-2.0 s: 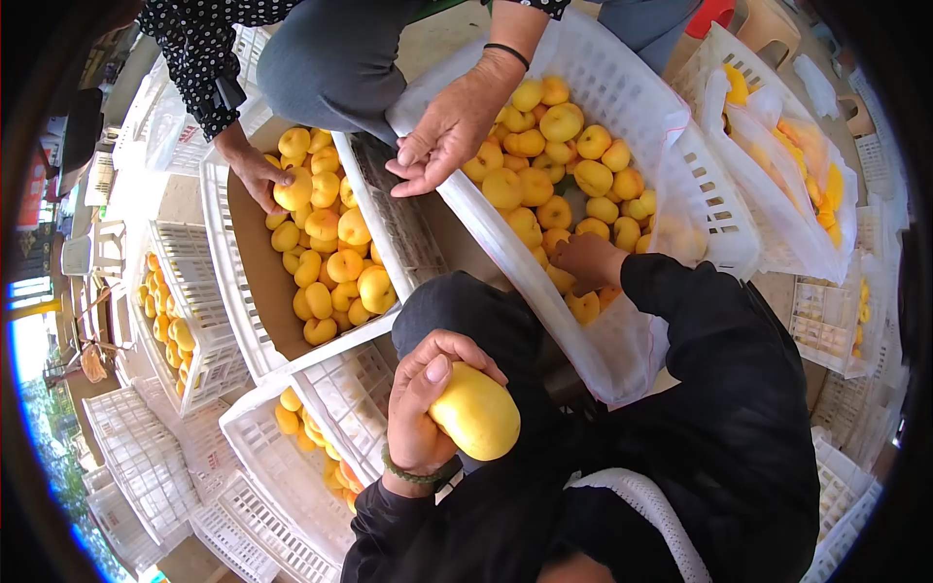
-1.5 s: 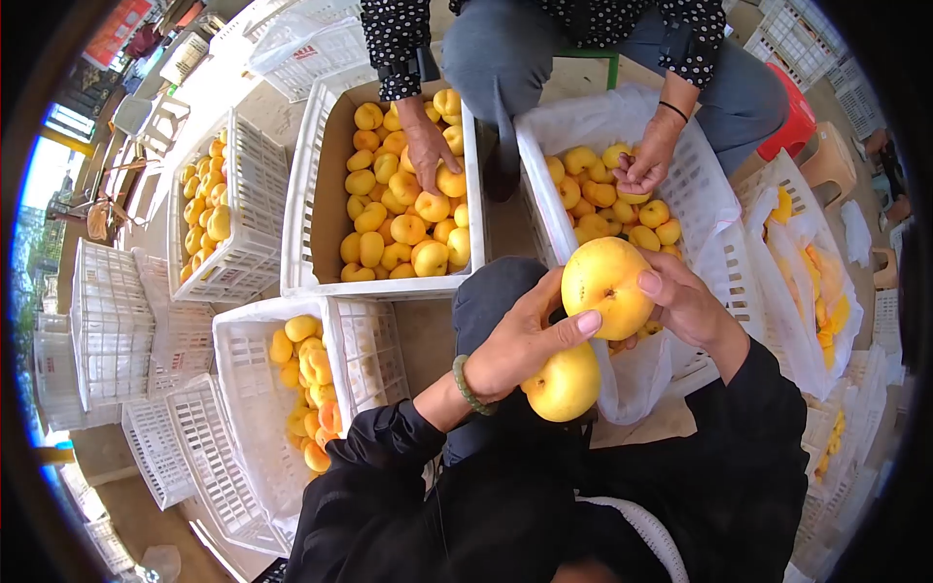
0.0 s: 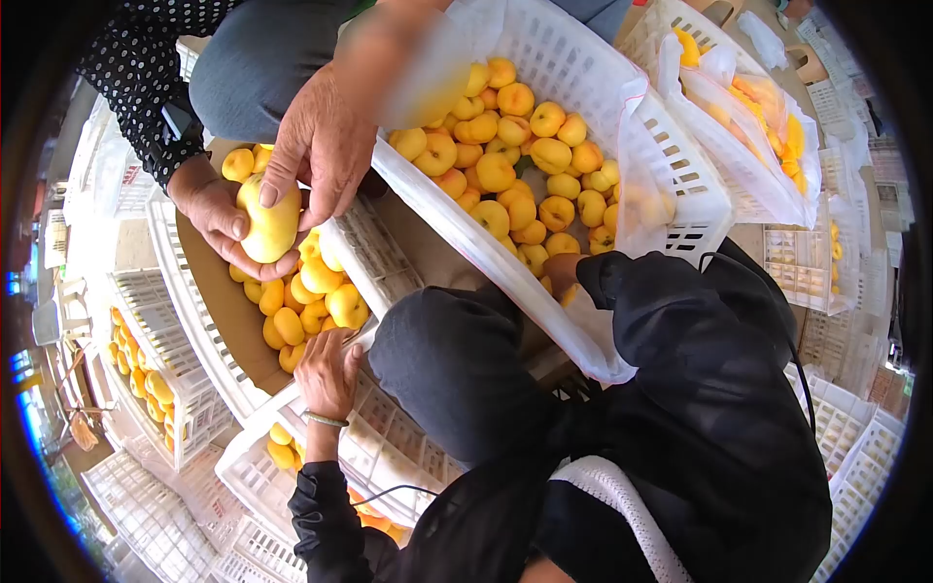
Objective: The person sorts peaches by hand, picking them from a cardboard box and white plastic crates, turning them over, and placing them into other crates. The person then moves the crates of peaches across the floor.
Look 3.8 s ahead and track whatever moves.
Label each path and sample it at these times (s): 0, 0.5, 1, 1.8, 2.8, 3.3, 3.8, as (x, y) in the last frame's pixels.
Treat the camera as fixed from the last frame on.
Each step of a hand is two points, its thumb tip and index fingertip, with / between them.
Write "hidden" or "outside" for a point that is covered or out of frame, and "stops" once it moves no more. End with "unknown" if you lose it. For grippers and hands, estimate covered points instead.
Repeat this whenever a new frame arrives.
yellow peach: hidden (550, 265) (405, 377) (346, 500) hidden hidden hidden
yellow peach with dark spots: hidden hidden hidden hidden (540, 303) (319, 526) hidden
left hand: (361, 344)/(349, 333) (415, 373)/(396, 344) (445, 406)/(373, 344) (345, 496)/(341, 483) (553, 360)/(532, 247) (338, 528)/(310, 510) (291, 467)/(276, 453)
right hand: (563, 305)/(558, 281) (582, 314)/(534, 273) (527, 362)/(493, 316) (723, 272)/(715, 268) (585, 310)/(512, 216) (632, 225)/(614, 217) (626, 195)/(604, 172)

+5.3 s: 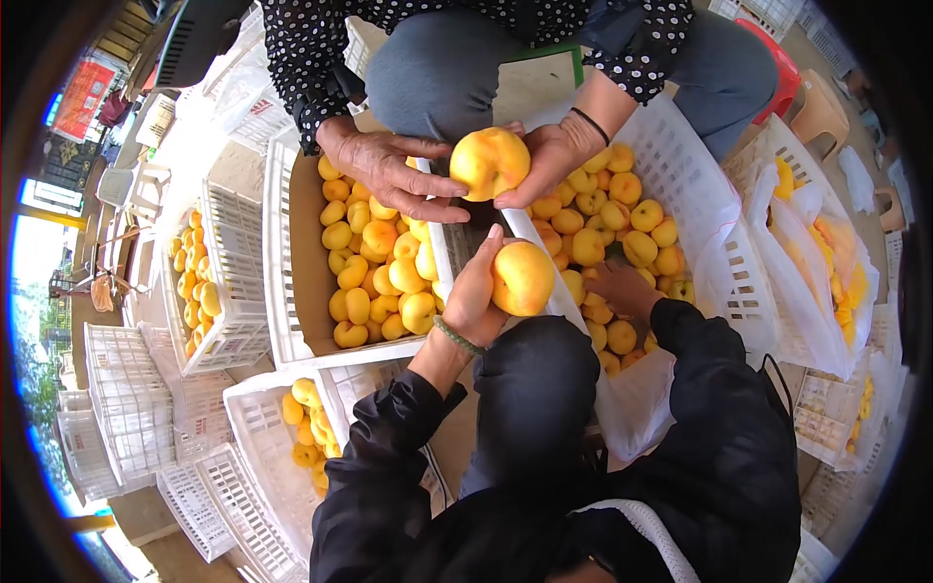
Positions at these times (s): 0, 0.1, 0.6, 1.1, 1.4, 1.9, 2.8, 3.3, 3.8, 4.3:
orange-yellow peach: (522, 278) (509, 290) (355, 307) hidden hidden hidden hidden hidden hidden hidden
yellow peach: hidden hidden (613, 290) (425, 300) (348, 271) hidden hidden hidden hidden hidden
yellow peach: hidden hidden hidden hidden hidden (603, 284) (354, 266) (364, 267) hidden hidden
yellow peach: hidden hidden hidden hidden hidden hidden hidden (610, 271) (582, 267) (382, 245)
left hand: (492, 228)/(526, 244) (490, 236)/(516, 255) (355, 274)/(348, 282) (424, 292)/(430, 261) (368, 281)/(352, 259) (470, 314)/(471, 293) (355, 270)/(344, 259) (383, 300)/(386, 290) (388, 326)/(386, 289) (371, 303)/(379, 292)
right hand: (609, 297)/(591, 285) (609, 294)/(593, 287) (629, 278)/(619, 275) (597, 293)/(584, 274) (585, 291)/(562, 279) (614, 288)/(603, 271) (594, 321)/(596, 298) (608, 254)/(601, 260) (593, 253)/(570, 245) (378, 255)/(393, 227)

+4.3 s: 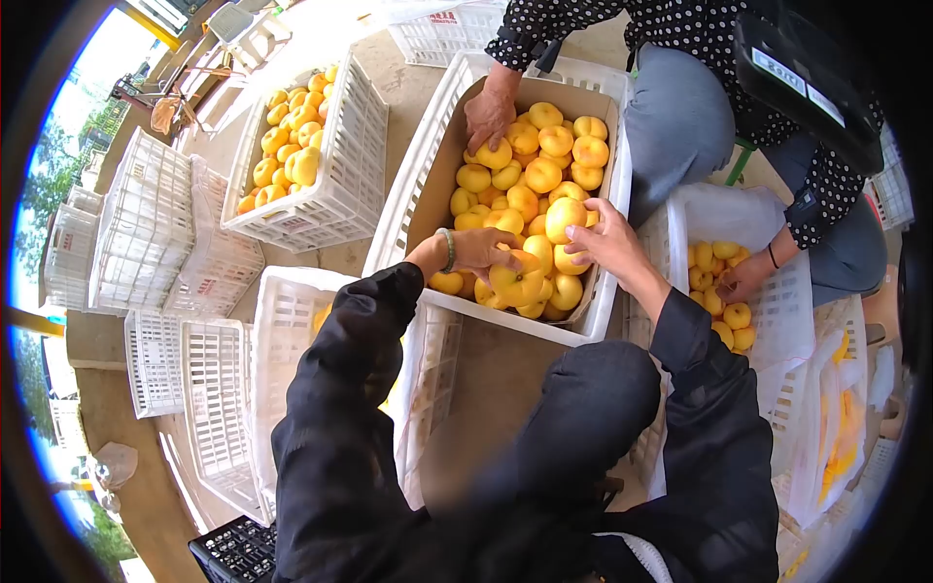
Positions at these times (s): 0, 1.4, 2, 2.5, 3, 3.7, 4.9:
yellow peach: hidden (691, 318) (743, 337) (658, 308) (562, 306) (617, 414) (453, 407)
large yellow peach: hidden hidden hidden hidden hidden (704, 363) (463, 341)
left hand: (521, 266)/(520, 258) (576, 317)/(583, 303) (597, 318)/(596, 297) (670, 290)/(675, 280) (547, 260)/(568, 275) (653, 371)/(660, 330) (443, 346)/(482, 336)
right hand: (568, 229)/(580, 209) (687, 338)/(698, 310) (766, 358)/(728, 304) (714, 331)/(699, 345) (672, 357)/(682, 330) (754, 322)/(668, 370) (559, 312)/(550, 286)

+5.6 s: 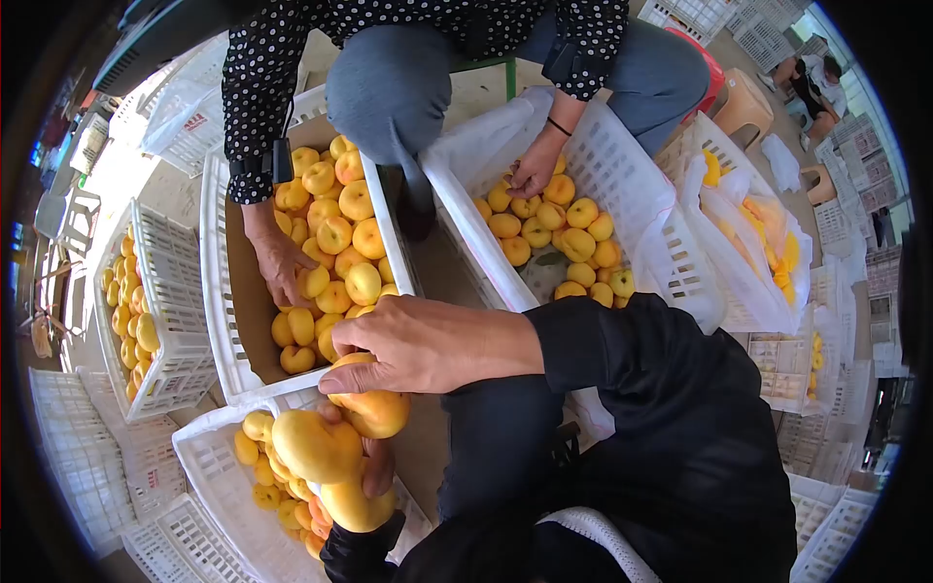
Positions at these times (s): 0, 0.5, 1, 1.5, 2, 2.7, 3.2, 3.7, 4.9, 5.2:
yellow peach: (359, 498) (386, 476) (384, 460) (368, 489) (369, 493) (383, 485) (381, 483) (372, 478) (366, 491) (356, 494)
large yellow peach: (316, 445) (353, 426) (359, 409) (348, 433) (348, 442) (352, 442) (361, 432) (349, 431) (349, 443) (340, 439)
large orange-blushed peach: (370, 401) (400, 395) (402, 383) (396, 397) (388, 408) (389, 415) (398, 402) (388, 403) (381, 412) (376, 409)
yellow peach: hidden hidden (537, 233) (500, 245) (363, 284) stops
pale yellow peach: hidden hidden hidden hidden hidden hidden hidden (514, 193) (334, 336) (334, 336)
left hand: (302, 443)/(331, 414) (342, 423)/(364, 402) (385, 411)/(368, 393) (320, 448)/(368, 419) (323, 460)/(367, 437) (389, 437)/(367, 425) (330, 452)/(379, 428) (321, 441)/(362, 418) (327, 462)/(365, 442) (316, 458)/(354, 436)
right hand: (332, 386)/(379, 359) (544, 232)/(534, 213) (543, 226)/(528, 210) (451, 228)/(435, 229) (362, 316)/(352, 304) (510, 257)/(506, 239) (478, 242)/(474, 235) (532, 181)/(502, 187) (385, 334)/(371, 312) (379, 339)/(389, 307)

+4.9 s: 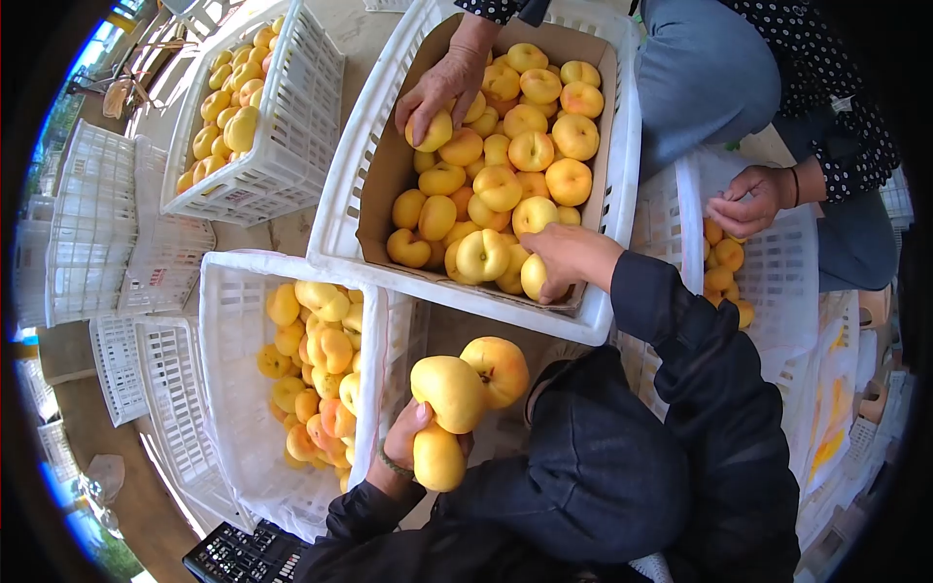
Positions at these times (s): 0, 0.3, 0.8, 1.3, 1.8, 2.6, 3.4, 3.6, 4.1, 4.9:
yellow peach: (439, 458) (436, 464) (464, 272) (429, 251) (425, 249) (439, 253) (458, 272) (457, 268) (475, 276) (475, 277)
large yellow peach: (449, 394) (451, 389) (542, 251) (497, 245) (491, 255) (490, 261) (493, 265) (494, 266) hidden hidden
large orange-blushed peach: (494, 372) (500, 370) (564, 276) (549, 280) (543, 272) (545, 276) (514, 265) (557, 271) stops
left hand: (416, 407)/(462, 397) (420, 406)/(463, 390) (549, 248)/(541, 248) (502, 242)/(496, 231) (495, 254)/(480, 241) (491, 270)/(512, 236) (512, 287)/(517, 248) (525, 291)/(523, 243) (538, 291)/(563, 243) (534, 288)/(561, 254)
right hand: (543, 291)/(538, 257) (534, 293)/(560, 266) (567, 213)/(543, 218) (541, 268)/(533, 253) (556, 284)/(562, 249) (579, 287)/(557, 253) (558, 302)/(576, 271) (744, 300)/(736, 310) (710, 325)/(719, 295) (576, 190)/(586, 142)

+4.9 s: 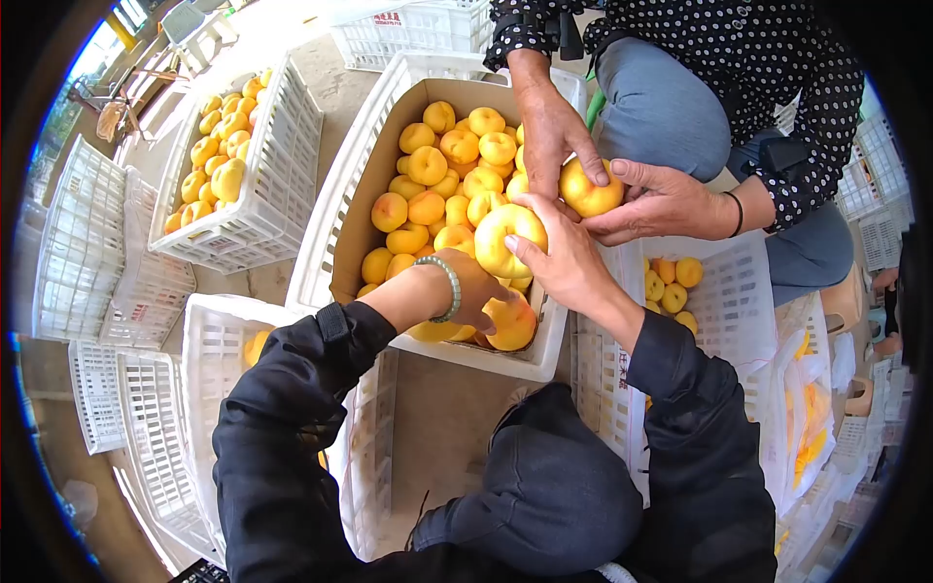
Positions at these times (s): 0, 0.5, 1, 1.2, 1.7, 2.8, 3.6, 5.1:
yellow peach: (434, 325) (429, 314) (441, 283) (454, 292) (488, 315) (377, 251) hidden hidden
pale yellow peach: (510, 240) (497, 271) (485, 277) stops
left hand: (486, 333)/(511, 302) (485, 322)/(500, 296) (488, 238)/(464, 257) (518, 278)/(495, 279) (501, 326)/(485, 279) (400, 251)/(393, 233) (393, 281)/(400, 258) (258, 453)/(256, 443)
right hand: (518, 245)/(527, 202) (515, 268)/(515, 255) (589, 352)/(581, 328) (675, 343)/(674, 327) (620, 392)/(612, 366) (622, 403)/(619, 397) (618, 402)/(629, 387) (655, 393)/(651, 380)

